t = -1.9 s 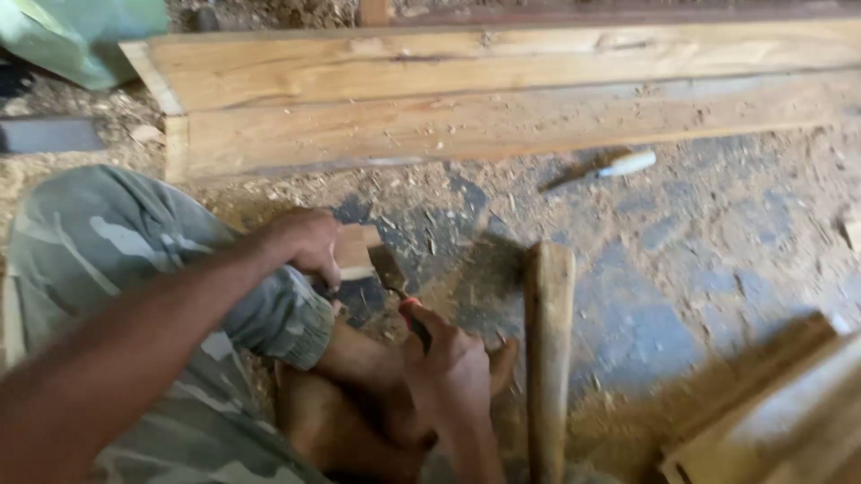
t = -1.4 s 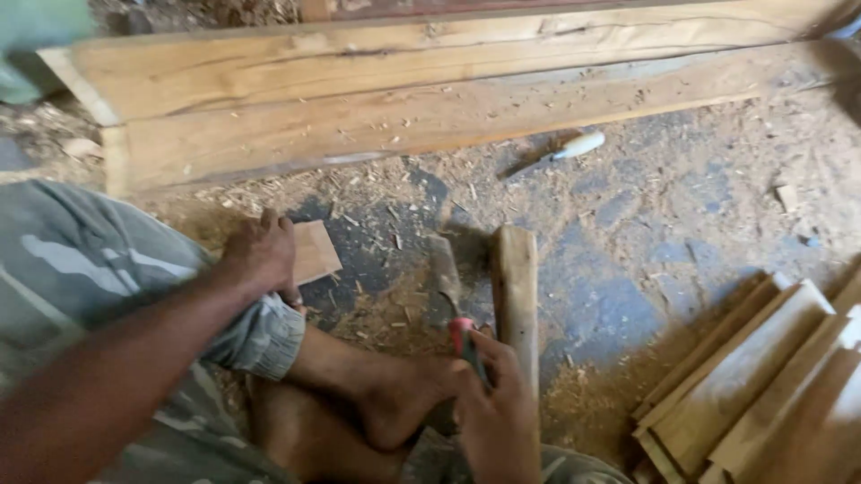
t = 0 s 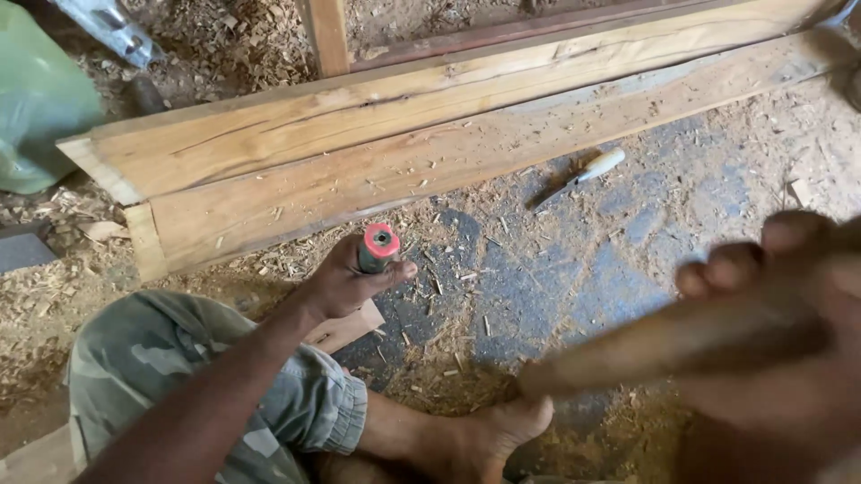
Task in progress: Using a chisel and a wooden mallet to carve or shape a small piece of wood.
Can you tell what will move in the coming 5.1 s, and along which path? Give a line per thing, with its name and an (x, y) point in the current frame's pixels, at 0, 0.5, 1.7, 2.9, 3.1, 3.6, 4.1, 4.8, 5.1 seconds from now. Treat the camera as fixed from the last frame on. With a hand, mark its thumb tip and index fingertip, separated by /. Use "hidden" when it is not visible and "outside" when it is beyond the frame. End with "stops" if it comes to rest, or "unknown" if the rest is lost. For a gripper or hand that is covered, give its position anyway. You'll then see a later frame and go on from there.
chisel with red and green handle: (375, 255) (380, 224) (372, 261) (478, 361) (501, 352) (482, 377) (450, 377) (393, 337) (448, 317)
wooden mallet: (753, 323) (571, 287) (575, 242) (578, 381) stops
small pale wooden board: (344, 327) (344, 327) (344, 327) (344, 327) (333, 315) (303, 332) (312, 326) (320, 316) (316, 308)
left hand: (408, 276)/(406, 277) (423, 233)/(411, 238) (405, 278)/(393, 284) (433, 344)/(441, 298) (340, 360)/(297, 274) (302, 357)/(298, 299) (306, 354)/(304, 307) (315, 350)/(301, 303) (308, 335)/(299, 302)
right hand: (654, 309)/(668, 259) (528, 357)/(569, 315) (543, 329)/(592, 286) (472, 410)/(477, 368) (501, 399)/(498, 358) (488, 414)/(496, 386) (466, 416)/(474, 384) (414, 368)/(398, 352) (459, 363)/(464, 318)

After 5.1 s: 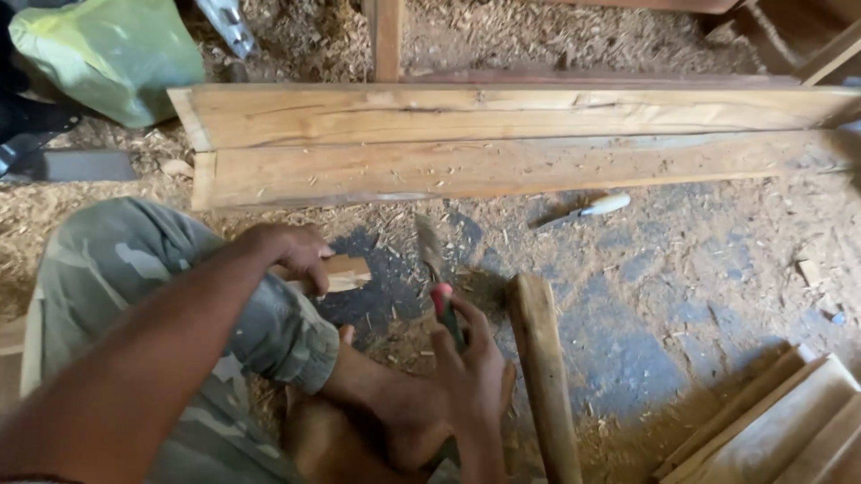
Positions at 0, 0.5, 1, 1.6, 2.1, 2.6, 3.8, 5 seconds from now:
chisel with red and green handle: (441, 292) (482, 308) (484, 312) (381, 179) (380, 203) (399, 230) (393, 218) (371, 216)
wooden mallet: (545, 376) (545, 376) (545, 376) (545, 376) (545, 376) (545, 376) (545, 376) (420, 232)
small pale wooden board: (336, 274) (345, 280) (360, 282) stops
left hand: (324, 296)/(325, 272) (341, 268)/(332, 272) (347, 328)/(326, 257) (396, 159)/(403, 154) (416, 217)/(393, 219) (430, 247)/(406, 245) (426, 236)/(402, 230) (374, 187)/(392, 200)
right hand: (442, 331)/(457, 299) (484, 341)/(493, 322) (486, 343)/(496, 325) (445, 262)/(444, 256) (446, 318)/(455, 301) (476, 336)/(488, 321) (492, 346)/(505, 339) (424, 295)/(467, 231)

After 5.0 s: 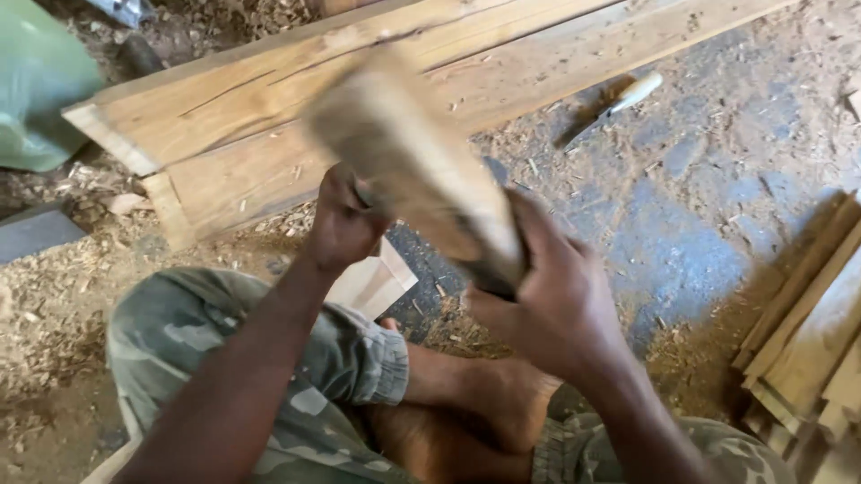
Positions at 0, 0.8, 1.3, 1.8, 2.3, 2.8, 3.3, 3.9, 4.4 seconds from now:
chisel with red and green handle: (366, 196) (388, 195) (387, 193) (388, 196) (402, 210) (403, 218) (393, 217) (412, 207) (419, 226)
wooden mallet: (451, 215) (538, 261) (538, 261) (538, 257) (537, 254) (551, 230) (451, 151) (535, 214) (542, 213)
left hand: (357, 158)/(385, 168) (438, 198)/(411, 211) (437, 198)/(407, 212) (438, 198)/(410, 212) (450, 213)/(416, 223) (451, 221)/(420, 229) (439, 221)/(422, 224) (456, 214)/(429, 221) (464, 228)/(433, 238)
right hand: (479, 292)/(501, 191) (517, 316)/(563, 238) (524, 321)/(572, 251) (521, 319)/(567, 250) (524, 321)/(565, 249) (531, 313)/(576, 219) (496, 228)/(503, 135) (520, 306)/(574, 205) (531, 306)/(583, 208)

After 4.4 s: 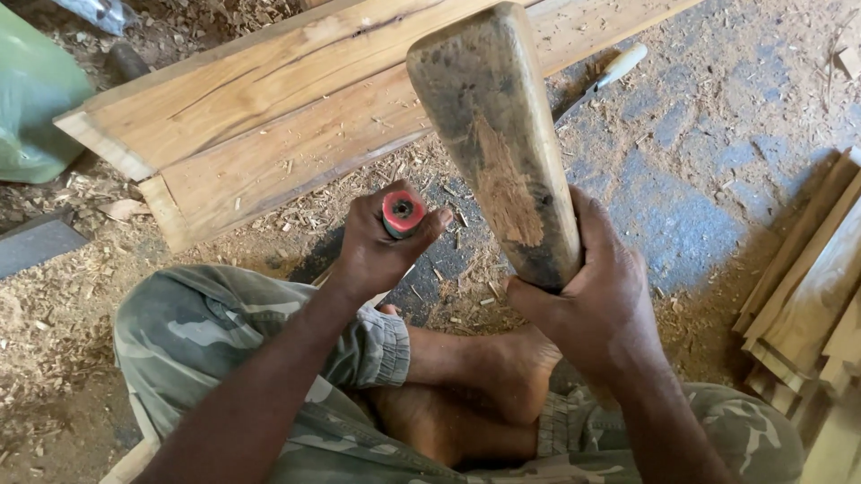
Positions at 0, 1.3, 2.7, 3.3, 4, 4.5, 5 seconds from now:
chisel with red and green handle: (401, 218) (392, 228) hidden (386, 249) (387, 232) (391, 247) (393, 218)
wooden mallet: (518, 195) (499, 96) (448, 241) (431, 213) outside (407, 203) outside
left hand: (446, 217)/(415, 229) (440, 222)/(416, 231) (445, 238)/(435, 224) (434, 230)/(423, 236) (432, 227)/(413, 237) (430, 232)/(415, 235) (437, 221)/(417, 230)
right hand: (514, 288)/(560, 188) (512, 221)/outside (511, 273)/(493, 209) (494, 268)/(510, 173) (773, 123)/outside (479, 271)/(495, 134) (814, 65)/outside

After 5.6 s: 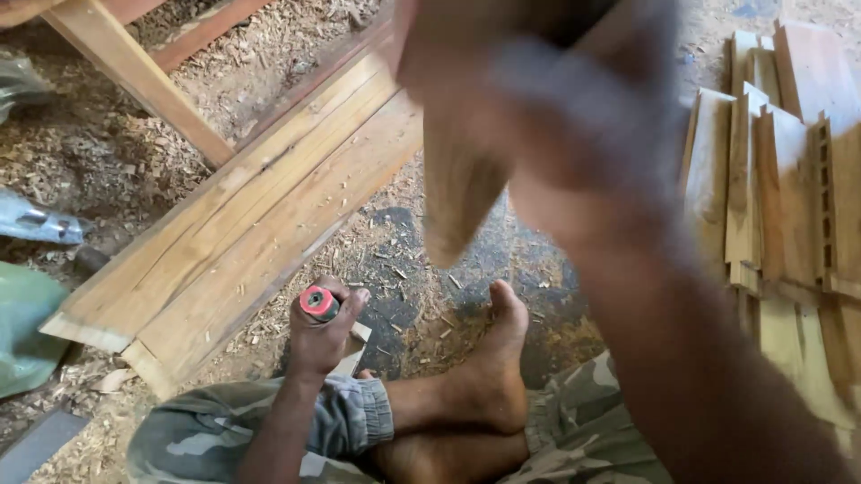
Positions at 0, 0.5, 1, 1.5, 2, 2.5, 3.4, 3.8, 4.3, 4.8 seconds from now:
chisel with red and green handle: (319, 305) (327, 304) (330, 299) (320, 292) (316, 295) (311, 296) (319, 311) (309, 287) (330, 280) (364, 270)
wooden mallet: (478, 94) (386, 161) (409, 220) (432, 232) (533, 176) (311, 181) (319, 257) (453, 218) (472, 210) (433, 197)
left hand: (363, 296)/(349, 307) (372, 294)/(360, 303) (370, 283)/(355, 298) (360, 280)/(346, 292) (357, 282)/(344, 294) (350, 289)/(339, 298) (353, 301)/(341, 291) (353, 277)/(339, 289) (370, 272)/(355, 285) (389, 268)/(382, 281)
right hand: (394, 223)/(391, 133) (389, 234)/(428, 114) (445, 304)/(461, 217) (457, 318)/(483, 231) (476, 231)/(485, 212) (388, 241)/(399, 146) (419, 272)/(379, 227) (457, 299)/(473, 240) (462, 282)/(493, 211) (450, 249)/(484, 181)

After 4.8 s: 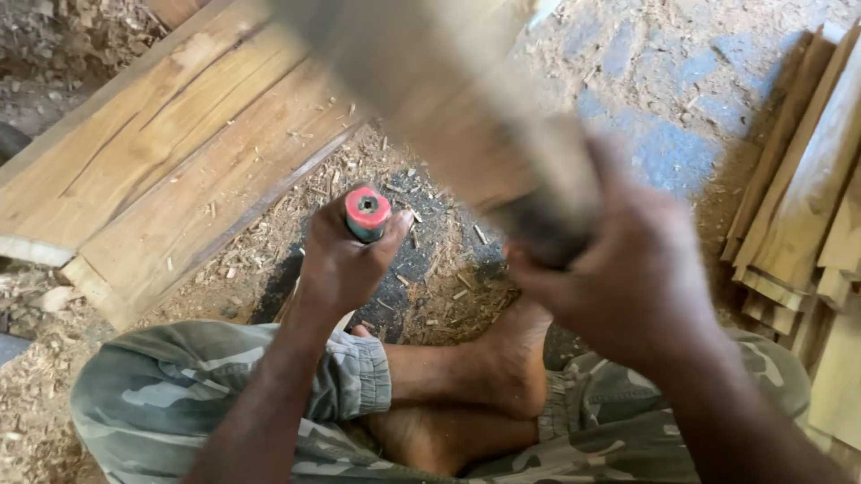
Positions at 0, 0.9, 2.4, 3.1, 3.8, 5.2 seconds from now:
chisel with red and green handle: (367, 216) (338, 219) (372, 222) (355, 231) (380, 220) (355, 233)
wooden mallet: (484, 148) (563, 151) (451, 184) (639, 164) (474, 177) (497, 164)
left hand: (400, 219)/(389, 232) (386, 215)/(369, 228) (406, 220)/(393, 234) (401, 227)/(382, 245) (404, 225)/(398, 233) (386, 238)/(372, 253)
right hand: (496, 234)/(566, 135) (535, 257)/(615, 136) (530, 265)/(564, 217) (577, 259)/(654, 166) (542, 274)/(566, 181) (551, 285)/(570, 190)

